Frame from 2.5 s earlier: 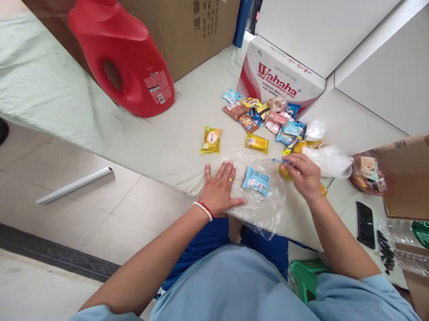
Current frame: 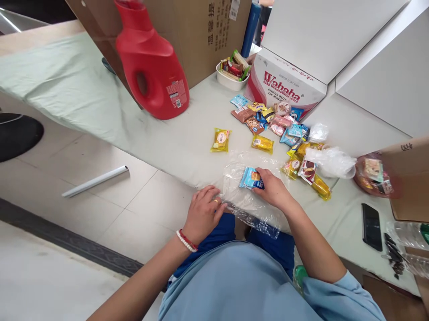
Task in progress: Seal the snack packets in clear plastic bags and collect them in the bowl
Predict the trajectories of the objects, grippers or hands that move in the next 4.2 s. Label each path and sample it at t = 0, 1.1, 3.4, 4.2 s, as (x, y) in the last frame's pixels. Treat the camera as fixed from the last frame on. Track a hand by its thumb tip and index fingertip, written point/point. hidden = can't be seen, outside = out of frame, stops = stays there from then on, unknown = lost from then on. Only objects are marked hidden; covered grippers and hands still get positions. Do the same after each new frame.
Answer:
blue cracker packet: (255, 179) (266, 184) (266, 184) (272, 170)
clear plastic wrap sheet: (249, 196) (254, 196) (259, 194) (259, 194)
left hand: (223, 201)/(221, 205) (228, 205)/(234, 205) (239, 199)/(252, 189) (246, 196)/(255, 187)
right hand: (255, 188)/(255, 169) (277, 203)/(272, 192) unknown

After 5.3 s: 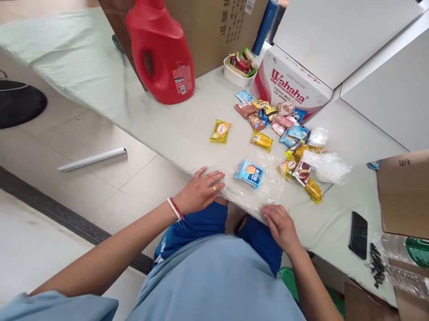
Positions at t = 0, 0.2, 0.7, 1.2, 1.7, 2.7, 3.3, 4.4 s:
clear plastic wrap sheet: (249, 188) (248, 180) (249, 174) (256, 170) (264, 171) (243, 163) (250, 167) (254, 172)
left hand: (216, 191)/(223, 188) (220, 180)/(225, 180) (234, 157)/(229, 160) (238, 148)/(234, 154) (256, 156)/(249, 156) (225, 157)/(220, 158) (244, 172)/(248, 172) (252, 173)/(251, 176)
right hand: (267, 216)/(259, 212) (276, 196)/(271, 195) (272, 170)/(269, 170) (251, 182)/(246, 173) (249, 183)/(244, 172) (250, 179)/(245, 170) (257, 171)/(255, 163) (258, 159)/(258, 160)

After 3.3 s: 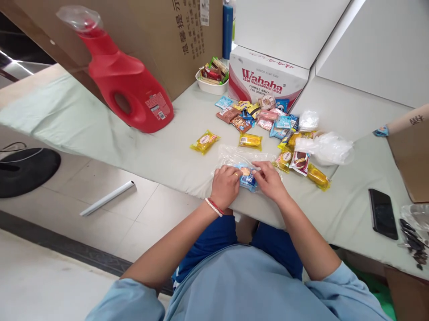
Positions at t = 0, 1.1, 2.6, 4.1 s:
clear plastic wrap sheet: (247, 169) (249, 172) (259, 178) (250, 176)
left hand: (239, 177)/(244, 176) (247, 176)/(247, 179) (248, 176)/(251, 181) (247, 176)/(246, 172)
right hand: (252, 173)/(248, 165) (249, 161)/(250, 162) (244, 191)/(236, 187) (256, 172)/(251, 174)

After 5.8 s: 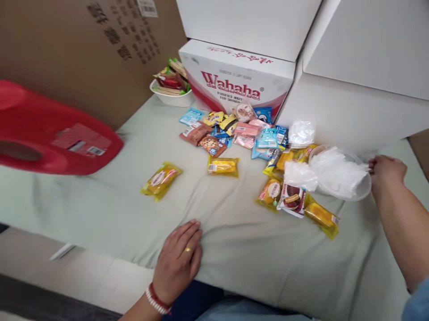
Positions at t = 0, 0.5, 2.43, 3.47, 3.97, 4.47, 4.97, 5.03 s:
yellow cake packet: (161, 180) (165, 179) (247, 143) hidden hidden hidden hidden hidden
white plastic bowl: (172, 91) (172, 91) (153, 146) (242, 131) (378, 184) outside (424, 213) (426, 213)
bunch of green and red snack packets: (172, 78) (172, 78) (151, 134) (208, 150) (235, 157) stops
left hand: (198, 240)/(206, 231) (165, 198)/(151, 182) (147, 166)/(148, 161) (227, 162)/(219, 165) unknown
right hand: (378, 148)/(370, 153) (344, 268)/(341, 258) (339, 278)/(334, 265) (347, 282)/(340, 270) outside/(348, 304) outside (391, 171)/(377, 159) (348, 175)/(341, 165)

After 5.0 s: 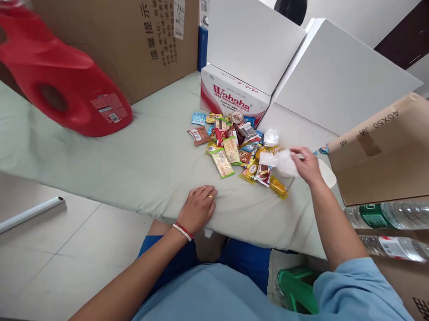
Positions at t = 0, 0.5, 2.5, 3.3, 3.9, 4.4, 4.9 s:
clear plastic bag: (268, 159) (277, 167) (268, 210) (229, 213) (233, 210) (240, 205) (239, 208)
left hand: (213, 201)/(219, 194) (212, 201)/(217, 197) (265, 232)/(268, 215) (221, 200)/(218, 207) (218, 194)/(220, 201) (225, 200)/(227, 207) (226, 204)/(217, 206)
right hand: (291, 158)/(289, 154) (280, 161)/(288, 163) (276, 218)/(277, 216) unknown

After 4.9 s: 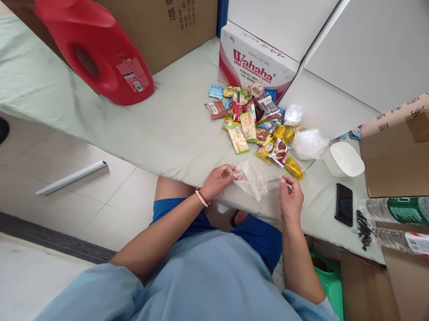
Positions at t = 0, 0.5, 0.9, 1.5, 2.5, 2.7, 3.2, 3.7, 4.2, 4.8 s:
clear plastic bag: (251, 180) (248, 176) (243, 193) (249, 185) (234, 184) (235, 186) (241, 190) (234, 195) (235, 180) (239, 183)
left hand: (239, 174)/(230, 177) (231, 175)/(230, 163) (226, 158)/(224, 168) (226, 160)/(225, 172) (193, 159)/(193, 167) (204, 173)/(198, 160) (208, 162)/(209, 168) (210, 161)/(210, 168) (205, 170)/(205, 164) (228, 173)/(230, 172)
right hand: (280, 179)/(281, 177) (271, 177)/(272, 176) (272, 209)/(272, 211) (269, 174)/(270, 176) (272, 170)/(275, 173) (269, 172)/(273, 176) (275, 179)/(278, 182) (242, 182)/(245, 170) (249, 146)/(249, 149) (239, 144)/(235, 140)

